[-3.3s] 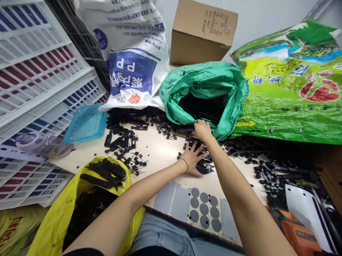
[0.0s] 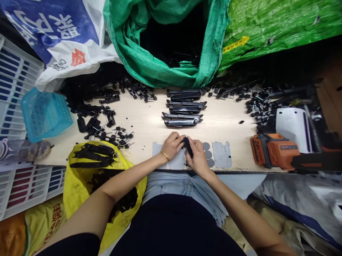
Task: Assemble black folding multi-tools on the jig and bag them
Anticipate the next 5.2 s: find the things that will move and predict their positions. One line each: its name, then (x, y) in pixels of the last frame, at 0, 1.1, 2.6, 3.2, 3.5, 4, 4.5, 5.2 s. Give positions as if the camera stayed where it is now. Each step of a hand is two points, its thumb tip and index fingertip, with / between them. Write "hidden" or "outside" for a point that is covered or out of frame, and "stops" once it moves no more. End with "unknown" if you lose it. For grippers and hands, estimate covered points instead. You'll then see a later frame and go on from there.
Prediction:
long black plastic tool body: (188, 147) (185, 158) (184, 157) (189, 164) (191, 162) (196, 159) (184, 145) (188, 144)
short black ball-end link: (181, 142) (176, 145) (188, 188) (195, 201) (191, 199) (178, 177) (169, 163) (169, 161)
black forked arm: hidden hidden (214, 127) (216, 131) (223, 137) (231, 136) (213, 147) (220, 145)
left hand: (185, 141)/(187, 137) (177, 151)/(186, 142) (191, 163)/(189, 155) (189, 169)/(190, 161) (187, 168)/(188, 159) (191, 166)/(192, 157) (180, 148)/(187, 138) (182, 143)/(189, 140)
right hand: (189, 152)/(186, 134) (255, 78)/(249, 78) (201, 139)/(202, 152) (203, 141)/(200, 154) (208, 143)/(202, 155) (213, 143)/(206, 154) (201, 155)/(204, 158) (200, 144)/(197, 137)

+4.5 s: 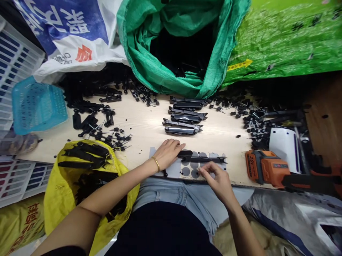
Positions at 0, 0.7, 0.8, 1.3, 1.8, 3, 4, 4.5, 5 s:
long black plastic tool body: (181, 154) (185, 153) (183, 153) (175, 150) (175, 150) (178, 151) (189, 171) (190, 171) (188, 182)
short black ball-end link: (164, 171) (164, 168) (163, 166) (161, 158) (161, 158) (164, 160) (188, 204) (191, 204) (184, 209)
black forked arm: (210, 159) (216, 159) (207, 161) (207, 161) (207, 161) (216, 164) (218, 145) (217, 144) (222, 150)
black knob screw: hidden hidden hidden (224, 106) (205, 148) hidden hidden hidden hidden
left hand: (177, 157)/(184, 147) (180, 151)/(186, 149) (182, 150)/(188, 149) (140, 132)/(145, 128) (115, 107)/(118, 111) (164, 148)/(166, 145) (187, 179)/(184, 170) (186, 180)/(184, 168) (195, 161)/(197, 165)
right hand: (198, 167)/(200, 169) (197, 154)/(195, 147) (211, 138)/(209, 134) (220, 113)/(224, 111) (208, 151)/(211, 147) (193, 157)/(190, 151) (206, 150)/(197, 159) (208, 148)/(198, 158) (208, 155)/(197, 164)

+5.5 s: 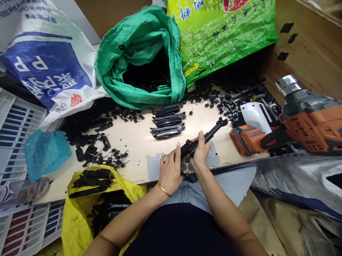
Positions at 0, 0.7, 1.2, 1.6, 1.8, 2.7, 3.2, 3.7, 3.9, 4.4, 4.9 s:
long black plastic tool body: (184, 151) (177, 194) (169, 167) (169, 143) (170, 142) (166, 137) stops
long black plastic tool body: hidden hidden hidden hidden hidden (156, 80) (179, 109) (192, 158) (192, 158) (178, 155) (180, 157)
short black ball-end link: hidden hidden hidden hidden hidden hidden (87, 143) (158, 154) (157, 154) (170, 157) (172, 157)
left hand: (184, 170)/(180, 145) (165, 206)/(162, 194) (165, 184)/(169, 157) (178, 150)/(177, 135) (181, 147)/(176, 127) (127, 125)/(127, 124) (92, 139)/(87, 142) (158, 155)/(160, 151) (159, 155)/(157, 147) (173, 157)/(172, 150) (174, 156)/(175, 152)
right hand: (201, 130)/(195, 140) (186, 201)/(194, 196) (188, 158)/(172, 149) (178, 115)/(178, 109) (168, 113)/(167, 105) (160, 86)/(165, 81) (191, 118)/(191, 111) (201, 145)/(199, 143) (193, 147)/(201, 141) (179, 159)/(178, 146) (179, 159)/(178, 147)

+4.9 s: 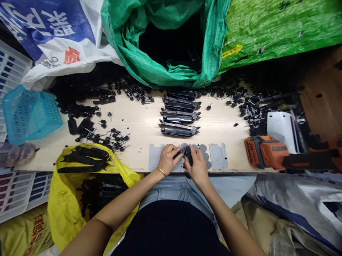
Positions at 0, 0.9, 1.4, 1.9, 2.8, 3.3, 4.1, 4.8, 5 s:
long black plastic tool body: (189, 155) (189, 154) (194, 168) (196, 171) (190, 154) (191, 154) (190, 156) (189, 165) (189, 164)
black forked arm: hidden hidden hidden hidden hidden hidden hidden (234, 79) (251, 102)
left hand: (182, 153)/(183, 148) (184, 150)/(184, 145) (173, 162)/(175, 147) (190, 163)/(194, 155) (182, 150)/(183, 144) (184, 151)/(186, 146) (187, 148)/(190, 145) (180, 151)/(184, 145) (180, 151)/(184, 144)
right hand: (187, 157)/(188, 144) (187, 156)/(187, 142) (154, 177)/(143, 170) (140, 192)/(141, 194) (189, 159)/(189, 144) (189, 159)/(188, 144) (191, 161)/(189, 144) (237, 82)/(233, 82) (255, 111)/(256, 100)

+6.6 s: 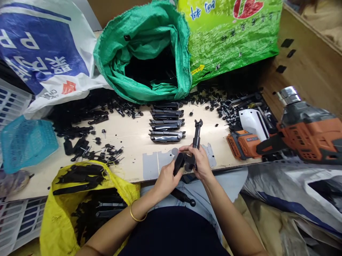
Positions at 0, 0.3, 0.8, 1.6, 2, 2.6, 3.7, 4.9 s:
long black plastic tool body: (178, 163) (182, 173) (183, 172) (175, 154) (174, 153) (167, 151) (169, 151) (164, 151)
short black ball-end link: (183, 197) (194, 211) (175, 190) (155, 170) (154, 166) (154, 161) (155, 161) hidden
black forked arm: (197, 135) (191, 140) (196, 142) (201, 147) (198, 151) (189, 155) (203, 153) (193, 157)
black knob screw: (191, 114) (191, 114) (191, 114) (191, 114) (191, 114) (193, 139) (183, 151) hidden
left hand: (182, 168)/(183, 163) (183, 179)/(184, 170) (184, 180)/(183, 174) (169, 155)/(173, 150) (176, 158)/(181, 148) (132, 120)/(134, 117) (156, 149)/(158, 145) (156, 151)/(161, 143)
right hand: (189, 147)/(190, 148) (185, 151)/(186, 153) (189, 152)/(189, 156) (181, 160)/(179, 149) (194, 117)/(191, 112) (191, 141)/(194, 138) (183, 154)/(181, 150) (169, 163)/(158, 159)

